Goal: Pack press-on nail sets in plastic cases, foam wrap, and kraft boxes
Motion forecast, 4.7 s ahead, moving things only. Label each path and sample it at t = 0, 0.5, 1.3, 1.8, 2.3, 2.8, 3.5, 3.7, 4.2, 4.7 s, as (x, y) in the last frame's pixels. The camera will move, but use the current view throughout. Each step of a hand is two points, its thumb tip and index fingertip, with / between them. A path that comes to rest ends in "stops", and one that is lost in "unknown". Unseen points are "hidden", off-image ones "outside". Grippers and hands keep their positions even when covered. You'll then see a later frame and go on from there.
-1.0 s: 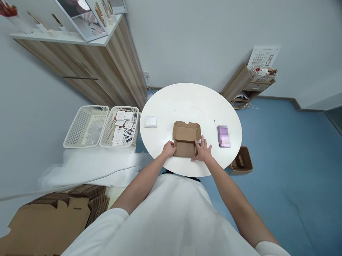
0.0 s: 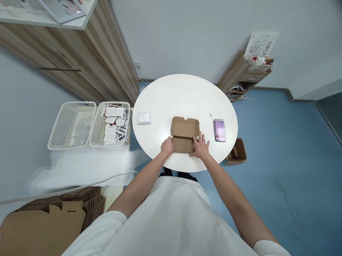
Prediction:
kraft cardboard mailer box: (184, 136) (185, 134) (187, 136) (187, 135) (187, 136) (189, 135) (188, 135) (188, 135) (190, 134) (191, 131)
left hand: (175, 146)/(172, 141) (183, 155)/(182, 134) (184, 154)/(182, 135) (186, 154)/(182, 135) (188, 155)/(184, 136) (190, 155)/(185, 136) (180, 150)/(174, 142) (178, 146)/(175, 143) (176, 141)/(181, 142) (176, 142)/(177, 143)
right hand: (189, 155)/(194, 136) (192, 153)/(193, 133) (204, 146)/(202, 137) (202, 143)/(200, 135) (198, 142)/(198, 135) (200, 145)/(200, 142) (198, 149)/(203, 143) (207, 148)/(204, 145) (208, 144)/(201, 143) (208, 144)/(203, 143)

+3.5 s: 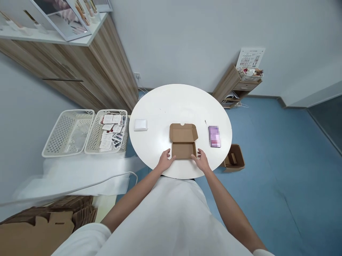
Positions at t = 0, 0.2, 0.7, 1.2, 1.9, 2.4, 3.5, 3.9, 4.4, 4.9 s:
white foam-wrapped packet: (141, 124) (141, 124) (141, 124) (141, 124) (141, 124) (141, 124) (150, 136) (173, 145) (188, 146) (189, 147)
left hand: (175, 156)/(170, 149) (173, 152)/(171, 149) (171, 148)/(176, 148) (171, 148)/(172, 150) (164, 154)/(162, 154) (139, 133)/(132, 132) (147, 140)/(146, 138) (169, 149)/(167, 147) (183, 152)/(181, 144) (183, 153)/(183, 148)
right hand: (193, 155)/(198, 149) (201, 154)/(199, 152) (202, 150)/(196, 150) (203, 150)/(199, 149) (199, 145)/(196, 144) (152, 134)/(154, 131) (156, 138)/(158, 136) (179, 148)/(180, 145) (193, 149)/(192, 147) (193, 150)/(190, 148)

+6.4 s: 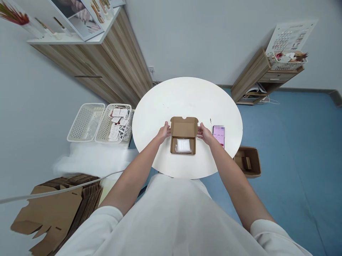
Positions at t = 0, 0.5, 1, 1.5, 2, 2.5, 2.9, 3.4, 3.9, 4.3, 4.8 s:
kraft cardboard mailer box: (184, 136) (182, 135) (182, 142) stops
left hand: (166, 122)/(171, 126) (159, 125)/(171, 128) (160, 130)/(171, 133) (173, 144)/(173, 140) (173, 150)/(169, 144) (173, 151)/(170, 146) (172, 154)/(171, 147) (174, 153)/(174, 146) (173, 150)/(174, 147) (174, 151)/(173, 139) (174, 148)/(173, 142)
right hand: (201, 124)/(195, 128) (199, 136)/(196, 129) (200, 142)/(195, 136) (196, 146)/(195, 142) (195, 150)/(196, 147) (195, 152)/(195, 148) (196, 156)/(194, 149) (199, 151)/(194, 145) unknown

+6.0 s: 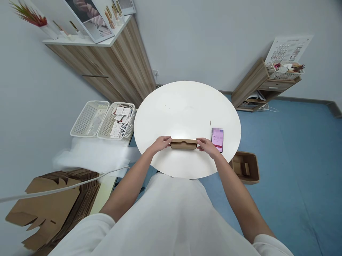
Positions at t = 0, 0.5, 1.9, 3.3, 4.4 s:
kraft cardboard mailer box: (184, 144) (183, 144) (182, 148) (178, 149) (177, 150)
left hand: (172, 139)/(172, 138) (173, 144)/(172, 140) (174, 153)/(171, 151) (167, 152)/(166, 149) (167, 154)/(166, 149)
right hand: (198, 141)/(196, 140) (196, 145)/(196, 141) (193, 156)/(195, 153) (190, 155)/(190, 155) (184, 158)/(187, 158)

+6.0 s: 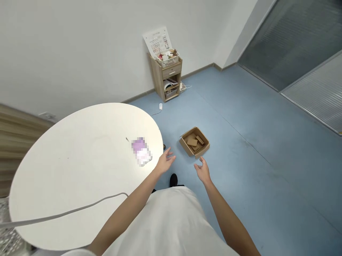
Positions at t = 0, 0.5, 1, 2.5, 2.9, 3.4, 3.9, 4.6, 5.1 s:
left hand: (175, 157)/(170, 148) (119, 192)/(120, 185) (89, 223)/(94, 214) (92, 216)/(92, 213) (68, 241)/(61, 240) outside outside outside outside
right hand: (195, 163)/(200, 156) (148, 177)/(148, 174) (108, 206)/(112, 199) (115, 198)/(117, 184) (101, 199)/(103, 192) (48, 245)/(51, 235) outside outside outside

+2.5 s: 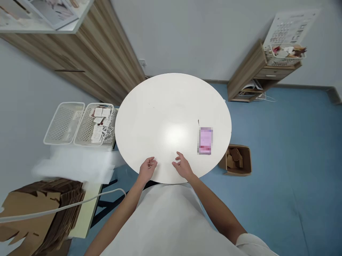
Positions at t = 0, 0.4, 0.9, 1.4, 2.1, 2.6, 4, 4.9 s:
pink press-on nail set: hidden hidden hidden hidden hidden hidden (90, 115) (153, 152)
left hand: (157, 162)/(155, 158) (141, 166)/(135, 160) (107, 168)/(107, 163) (85, 163)/(85, 159) (84, 156)/(85, 154) (85, 131)/(88, 131) (85, 120)/(90, 118) (145, 154)/(149, 152)
right hand: (175, 163)/(177, 152) (167, 156)/(168, 150) (134, 159)/(134, 153) (105, 154)/(107, 147) (99, 147)/(100, 143) (97, 132)/(99, 128) (89, 113)/(94, 114) (157, 163)/(162, 145)

